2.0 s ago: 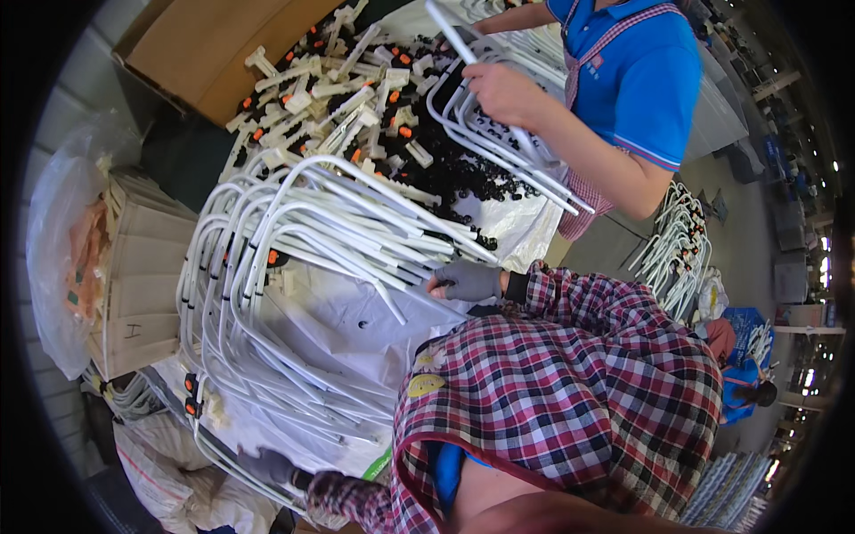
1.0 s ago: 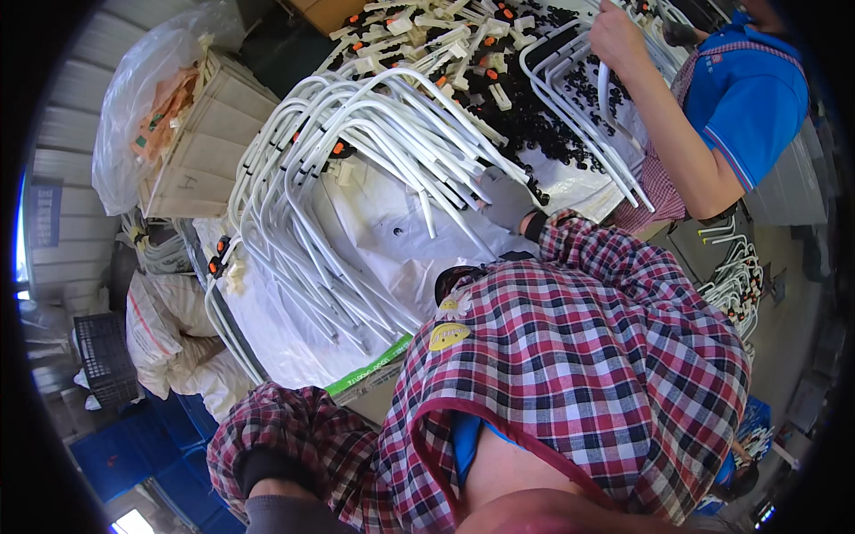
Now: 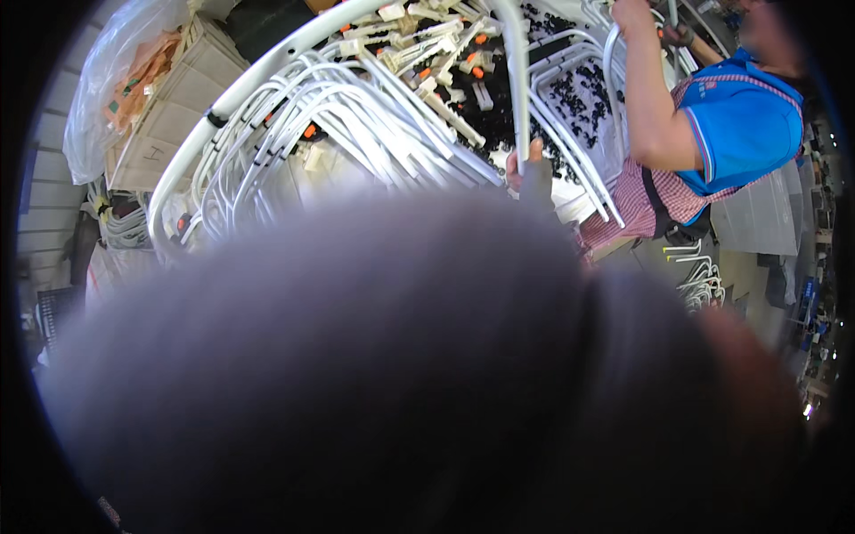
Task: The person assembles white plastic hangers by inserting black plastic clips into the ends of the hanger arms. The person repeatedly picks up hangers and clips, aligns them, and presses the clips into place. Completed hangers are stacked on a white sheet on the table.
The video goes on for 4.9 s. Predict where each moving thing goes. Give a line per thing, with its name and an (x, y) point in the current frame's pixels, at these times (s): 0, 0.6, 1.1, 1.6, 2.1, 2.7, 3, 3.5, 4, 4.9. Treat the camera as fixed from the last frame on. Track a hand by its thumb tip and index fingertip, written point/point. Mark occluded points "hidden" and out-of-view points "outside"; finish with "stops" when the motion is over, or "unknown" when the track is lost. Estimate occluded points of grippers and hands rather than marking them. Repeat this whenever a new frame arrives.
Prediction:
white U-shaped hanger tube: (216, 120) (288, 139) (227, 226) (212, 217) (224, 225) (222, 229) (228, 226) (297, 148) (208, 258) (201, 285)
cream and black clamp with orange button: hidden hidden hidden hidden hidden hidden hidden hidden (467, 125) (498, 157)
small black plastic clip: hidden hidden hidden hidden (494, 164) (524, 174) (496, 159) hidden hidden hidden
left hand: (464, 320)/(460, 253) (290, 152)/(289, 148) (229, 245)/(235, 245) (215, 237)/(218, 227) (228, 240)/(233, 238) (223, 243)/(214, 236) (246, 239)/(225, 221) (290, 170)/(286, 143) (217, 271)/(214, 265) (209, 297)/(211, 288)
right hand: (534, 136)/(507, 163) (525, 127)/(520, 143) (502, 132)/(504, 121) (496, 128)/(488, 133) (498, 167)/(487, 164) (517, 181)/(511, 182) (483, 165)/(486, 161) (384, 113)/(378, 94) (472, 145)/(467, 130) (513, 108)/(496, 125)

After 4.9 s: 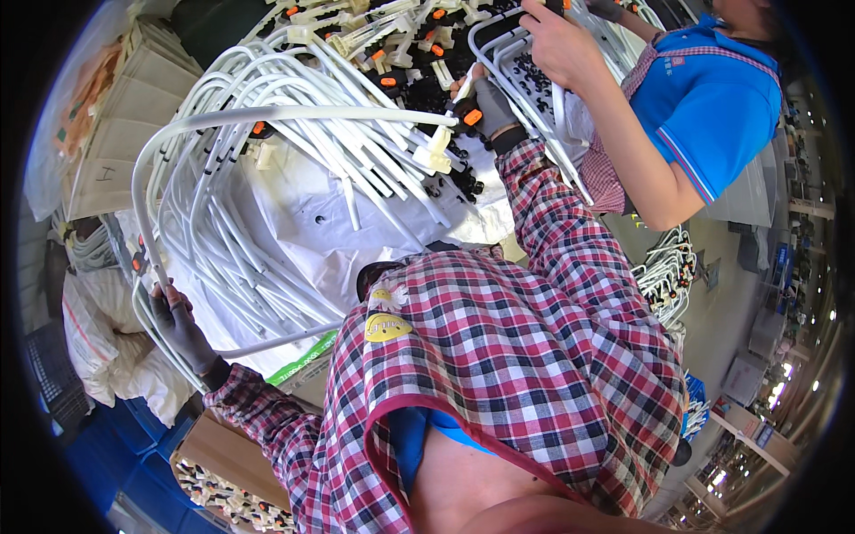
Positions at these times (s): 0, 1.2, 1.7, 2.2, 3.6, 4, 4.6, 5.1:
white U-shaped hanger tube: (160, 278) (171, 267) (169, 262) (170, 271) (154, 289) (152, 281) (165, 245) (249, 157)
cream and black clamp with orange button: (461, 115) (148, 149) (148, 145) (138, 160) (85, 242) (112, 186) (197, 85) (468, 12)
left hand: (169, 289)/(170, 279) (171, 279)/(176, 276) (171, 273)/(175, 278) (172, 282)/(174, 281) (159, 281)/(161, 281) (165, 281)/(160, 278) (183, 253)/(172, 244) (247, 174)/(237, 132)
right hand: (478, 64)/(459, 82) (437, 117)/(420, 108) (421, 121)/(410, 108) (422, 125)/(419, 111) (429, 172)/(435, 154) (449, 150)/(455, 192) (468, 134)/(468, 126) (454, 47)/(430, 32)

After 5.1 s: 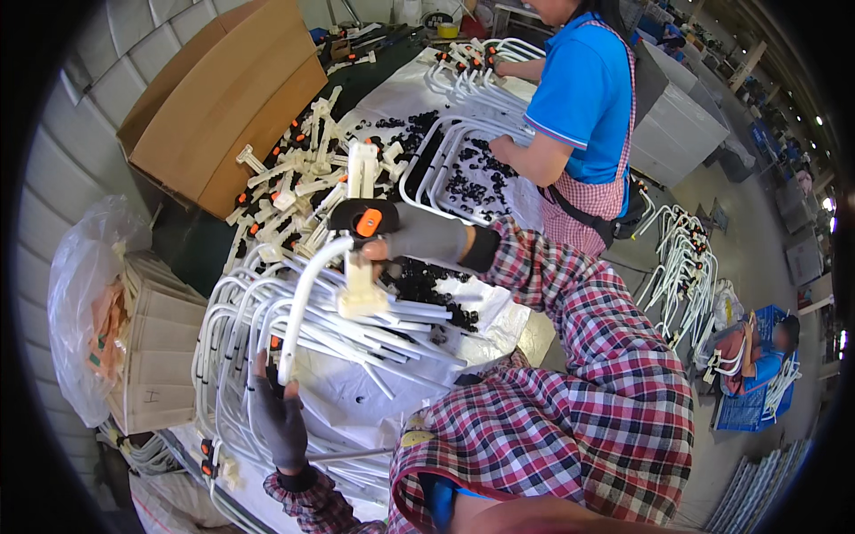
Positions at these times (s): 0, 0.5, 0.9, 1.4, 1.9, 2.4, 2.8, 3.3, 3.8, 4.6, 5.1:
white U-shaped hanger tube: (285, 374) (320, 401) (325, 400) (267, 376) (252, 485) (241, 458) (244, 480) (227, 443) (229, 426) (312, 318) (345, 322)
cream and black clamp with orange button: (363, 220) (430, 248) (388, 246) (264, 395) (259, 498) (245, 474) (249, 494) (230, 458) (229, 440) (297, 315) (326, 344)
small black plastic clip: hidden hidden hidden hidden hidden hidden (398, 265) (417, 265) (391, 260) (322, 302) hidden
left hand: (288, 385)/(268, 359) (331, 410)/(301, 381) (341, 400)/(296, 366) (283, 403)/(273, 386) (264, 486)/(250, 482) (254, 467)/(243, 459) (256, 484)/(241, 477) (239, 452)/(227, 443) (241, 441)/(233, 427) (310, 337)/(308, 303) (345, 374)/(333, 309)
right hand: (367, 256)/(352, 246) (417, 294)/(418, 257) (386, 300)/(379, 278) (361, 233)/(355, 226) (403, 248)/(398, 243) (395, 248)/(390, 246) (396, 276)/(393, 262) (417, 280)/(408, 269) (392, 275)/(389, 259) (326, 287)/(327, 283) (446, 309)/(443, 293)

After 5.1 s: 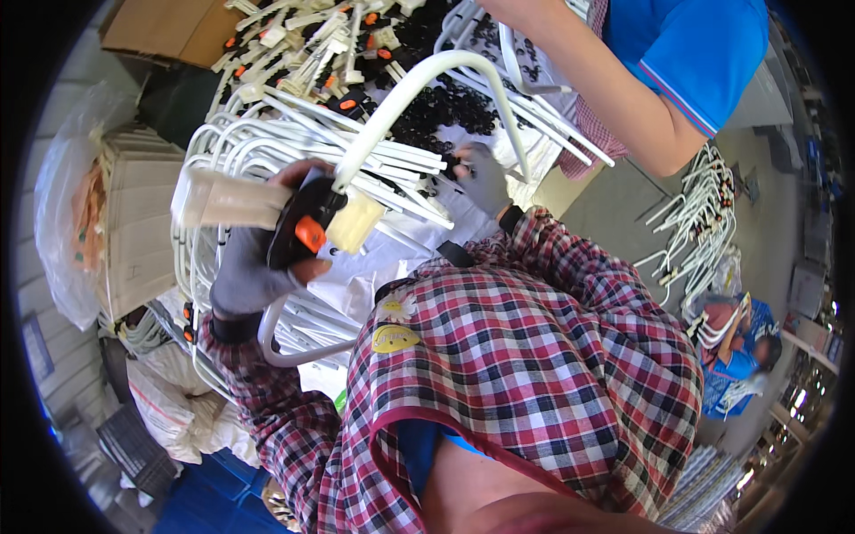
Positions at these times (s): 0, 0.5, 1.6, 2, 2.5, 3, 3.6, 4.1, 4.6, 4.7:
white U-shaped hanger tube: (334, 191) (353, 183) (326, 185) (330, 148) (309, 131) (302, 153) (304, 159) (284, 162) (105, 415) (110, 403)
cream and black clamp with orange button: (305, 224) (319, 212) (295, 217) (304, 171) (293, 144) (287, 147) (291, 156) (283, 140) (109, 393) (106, 402)
small black plastic clip: hidden hidden hidden hidden (410, 152) (309, 126) (307, 139) hidden hidden hidden
left hand: (329, 270)/(318, 170) (349, 249)/(344, 154) (331, 256)/(311, 164) (324, 218)/(309, 129) (293, 191)/(308, 141) (279, 190)/(298, 125) (286, 195)/(296, 136) (271, 279)/(244, 248) (239, 326)/(195, 332) (236, 340)/(218, 337)
right hand: (459, 171)/(460, 151) (481, 128)/(487, 110) (461, 111)/(471, 105) (454, 127)/(456, 121) (415, 156)/(405, 151) (329, 132)/(315, 114) (309, 153)/(307, 116) (458, 126)/(465, 116) (356, 294)/(332, 283) (369, 314)/(343, 302)

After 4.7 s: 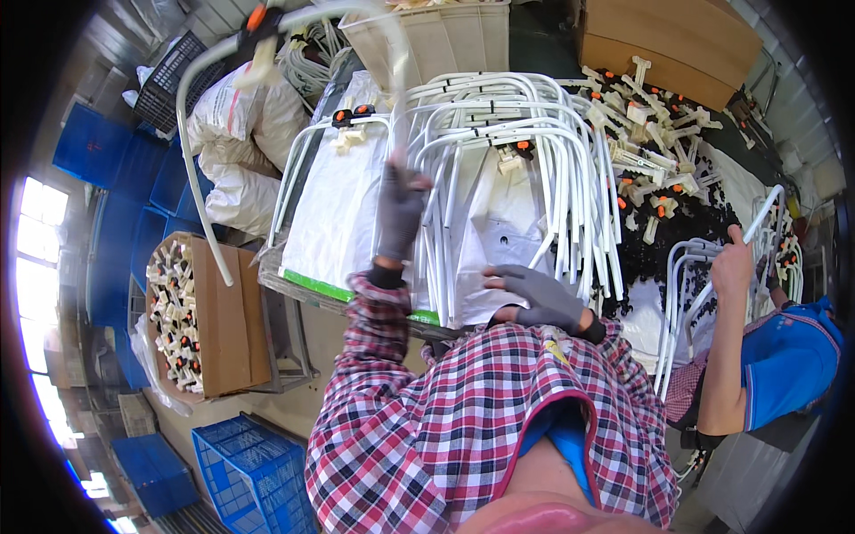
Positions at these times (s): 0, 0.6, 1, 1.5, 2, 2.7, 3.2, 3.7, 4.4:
white U-shaped hanger tube: (267, 29) (344, 110) (351, 109) stops
cream and black clamp with orange button: (261, 24) (344, 105) (351, 101) stops
white U-shaped hanger tube: hidden hidden (451, 139) (458, 132) (419, 91) (411, 121) (410, 124) (398, 116) (438, 112)
small black plastic clip: hidden hidden hidden hidden hidden hidden hidden (639, 293) (646, 248)
left hand: (419, 182)/(407, 159) (370, 206)/(366, 188) (368, 193)/(365, 177) (457, 147)/(451, 130) (481, 115)/(486, 97) (458, 141)/(445, 146) (464, 141)/(453, 153) (439, 141)/(432, 144) (496, 153)/(497, 131)
right hand: (508, 305)/(502, 277) (552, 296)/(551, 291) (608, 274)/(614, 265) (602, 281)/(610, 272) (614, 254)/(615, 252) (631, 287)/(634, 279) (669, 267)/(674, 259) (637, 289)/(644, 293) (636, 243)/(641, 240)

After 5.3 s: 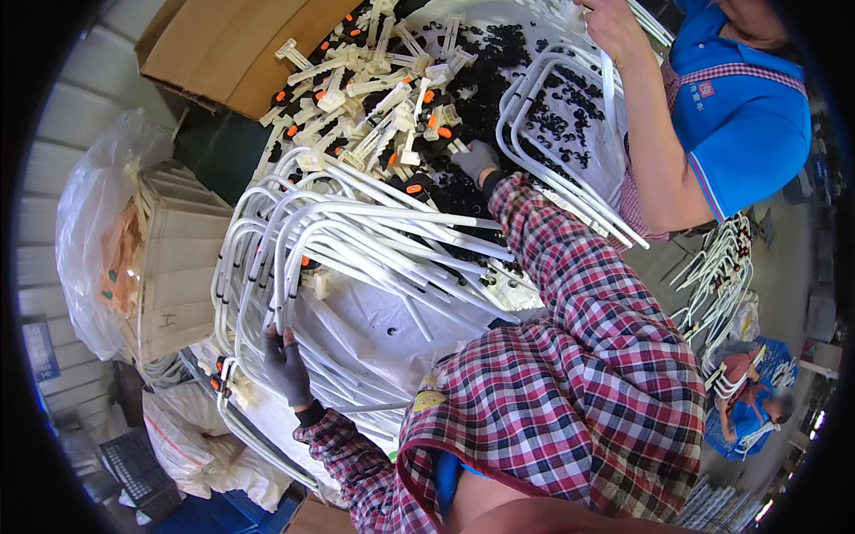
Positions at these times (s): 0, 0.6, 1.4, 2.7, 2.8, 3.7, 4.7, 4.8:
white U-shaped hanger tube: (278, 320) (247, 363) (244, 362) (335, 276) (340, 263) (249, 351) (241, 345) (248, 327)
cream and black clamp with orange button: (444, 135) (432, 145) (472, 189) (370, 206) (337, 265) (249, 367) (238, 358) (242, 340)
small black plastic clip: hidden hidden hidden hidden hidden (486, 189) (479, 216) (442, 215)
left hand: (283, 331)/(279, 326) (253, 366)/(254, 363) (251, 369)/(251, 362) (340, 286)/(306, 243) (353, 277)/(331, 236) (259, 363)/(249, 352) (250, 356)/(240, 338) (253, 338)/(243, 316)
right hand: (453, 157)/(464, 154) (444, 130)/(450, 122) (473, 152)/(464, 154) (391, 224)/(362, 194) (391, 213)/(336, 186) (492, 181)/(478, 178) (467, 230)/(468, 229) (440, 234)/(445, 220)

